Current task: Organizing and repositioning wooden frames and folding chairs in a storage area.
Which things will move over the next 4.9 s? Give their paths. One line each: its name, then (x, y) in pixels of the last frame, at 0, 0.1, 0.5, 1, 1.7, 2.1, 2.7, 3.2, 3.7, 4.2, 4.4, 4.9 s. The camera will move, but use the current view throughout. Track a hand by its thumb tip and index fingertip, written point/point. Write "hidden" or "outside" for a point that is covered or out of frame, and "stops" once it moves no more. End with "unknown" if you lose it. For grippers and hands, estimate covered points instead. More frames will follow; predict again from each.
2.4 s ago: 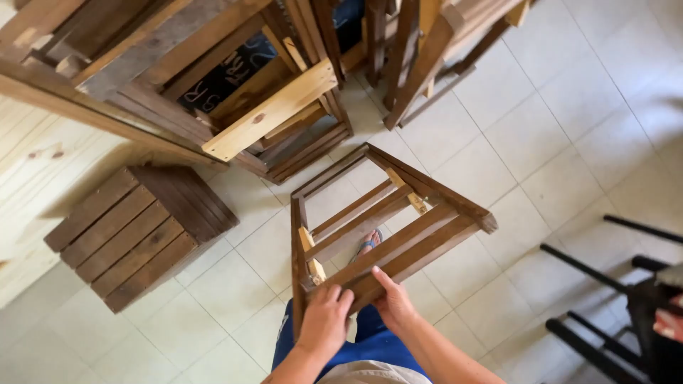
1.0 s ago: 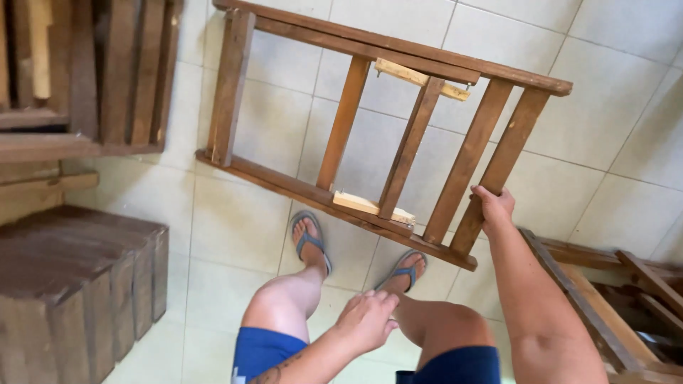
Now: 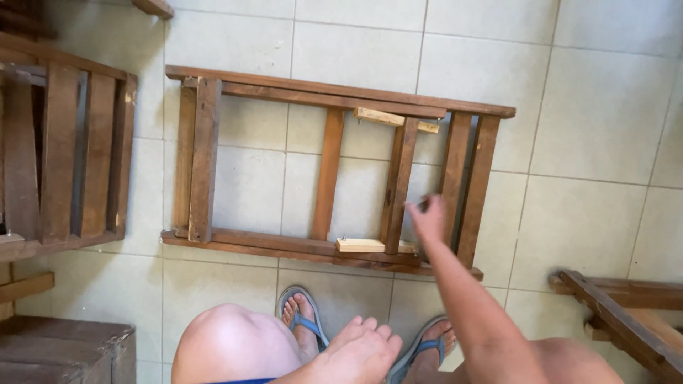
brown wooden folding chair frame with two short pale side struts: (336, 174) (336, 174) (348, 183) (407, 172) (360, 339) outside outside (79, 356) outside outside outside outside
left hand: (384, 359)/(385, 352) (374, 363)/(387, 338) (377, 299)/(370, 282) (471, 220)/(428, 205) (349, 346)/(346, 294) (237, 379)/(238, 349) (203, 366)/(189, 331) (238, 345)/(212, 317) (322, 361)/(300, 322) (362, 321)/(291, 300) (375, 336)/(292, 311) (381, 363)/(347, 298)
right hand: (406, 201)/(423, 198) (380, 217)/(396, 210) (399, 228)/(410, 224) (443, 226)/(452, 216) unknown

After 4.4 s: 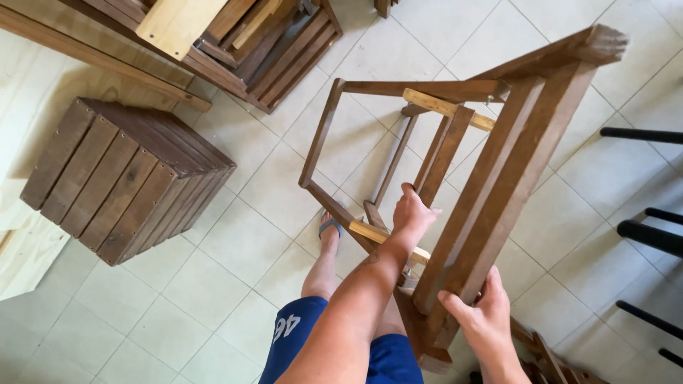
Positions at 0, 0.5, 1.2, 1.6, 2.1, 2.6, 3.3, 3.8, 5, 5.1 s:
brown wooden folding chair frame with two short pale side struts: (448, 187) (460, 185) (468, 193) (460, 187) (450, 198) (445, 197) (433, 191) (432, 192) (423, 186) (425, 188)
left hand: (439, 209)/(411, 192) (439, 215)/(429, 199) (436, 221)/(431, 207) (425, 216)/(422, 197) (423, 215)/(427, 214) (436, 215)/(420, 207) (412, 202)/(384, 190) (393, 196)/(367, 179) (324, 173)/(315, 165) (317, 174)/(310, 167)
right hand: (445, 294)/(464, 268) (468, 296)/(481, 273) (474, 302)/(482, 277) (468, 305)/(478, 279) (467, 304)/(473, 278) (466, 308)/(467, 287) (467, 309)/(473, 296) (468, 313)/(476, 296) (481, 305)/(481, 293) (480, 304)/(481, 294)

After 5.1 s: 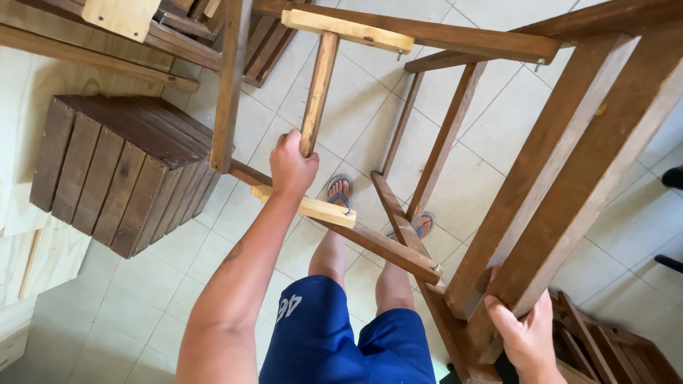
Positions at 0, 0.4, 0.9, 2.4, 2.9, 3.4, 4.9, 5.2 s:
brown wooden folding chair frame with two short pale side struts: (427, 165) (428, 162) (440, 162) (420, 161) (393, 144) (389, 148) (359, 157) (378, 182)
left hand: (309, 157)/(300, 150) (311, 153)/(287, 134) (346, 155)/(343, 144) (335, 153)/(331, 149) (297, 152)/(294, 147) (312, 187)/(276, 170) (425, 191)/(427, 173) (411, 173)/(422, 201)
right hand: (491, 296)/(492, 283) (468, 293)/(476, 257) (445, 299)/(458, 264) unknown

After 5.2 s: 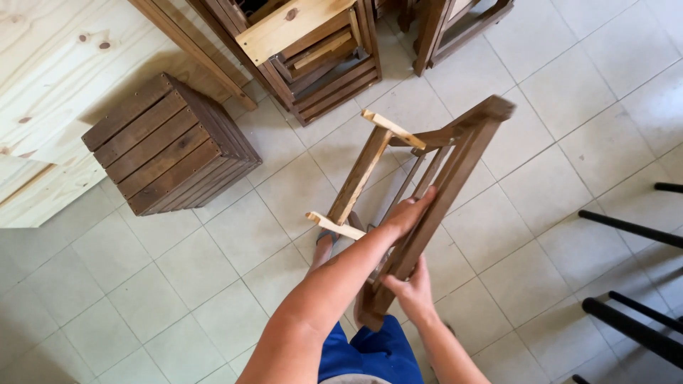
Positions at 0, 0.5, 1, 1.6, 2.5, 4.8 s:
brown wooden folding chair frame with two short pale side struts: (406, 197) (307, 233) (219, 240) (220, 181) (172, 163) (213, 144)
brown wooden folding chair frame with a wide pale cross plank: (293, 27) (293, 27) (293, 27) (293, 27) (293, 27) (297, 8)
left hand: (435, 190)/(428, 220) (280, 209)/(310, 226) (124, 246)/(184, 216) (139, 211)/(172, 208) (171, 326)/(186, 336) outside
right hand: (383, 276)/(399, 251) (326, 315)/(320, 272) (250, 238)/(247, 215) (177, 128)/(176, 122) (104, 168)/(82, 156) (399, 272)/(397, 277)

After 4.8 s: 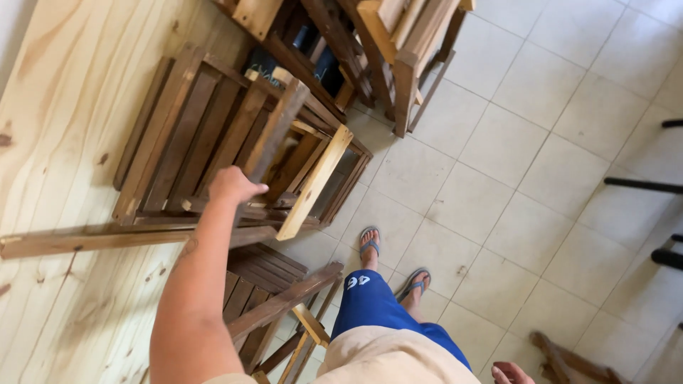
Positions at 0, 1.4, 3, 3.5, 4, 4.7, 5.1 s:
brown wooden folding chair frame with a wide pale cross plank: (299, 176) (491, 259) hidden (405, 203) (489, 258) (502, 264) (549, 292)
left hand: (269, 189)/(243, 184) (520, 330)/(515, 344) unknown
right hand: (492, 366)/(492, 366) (521, 344)/(512, 341) (546, 275)/(517, 280) (571, 271)/(528, 266) outside unknown

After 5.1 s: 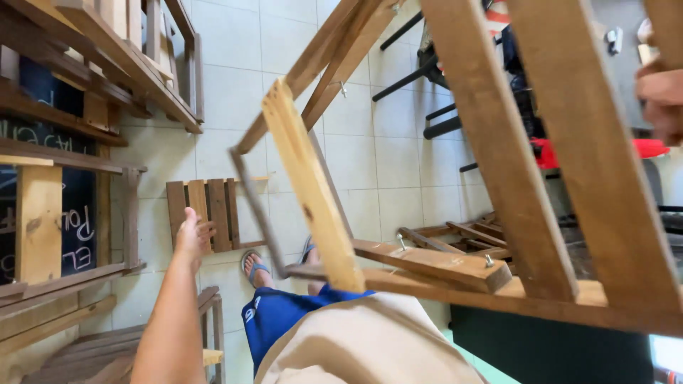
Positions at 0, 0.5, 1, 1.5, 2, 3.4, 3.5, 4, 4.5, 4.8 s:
brown wooden folding chair frame with a wide pale cross plank: (355, 178) (409, 161) (390, 157) (383, 156) (386, 163) (397, 181) (403, 185) (411, 198) (411, 207) (404, 208)
left hand: (186, 206)/(199, 217) (175, 292)/(186, 298) (239, 280)/(232, 284) (393, 195)/(368, 183) (372, 195)/(355, 173) (420, 217)/(405, 194) (430, 225)/(412, 202) (450, 252)/(433, 232) (465, 263)/(449, 247) (466, 265)/(451, 249)

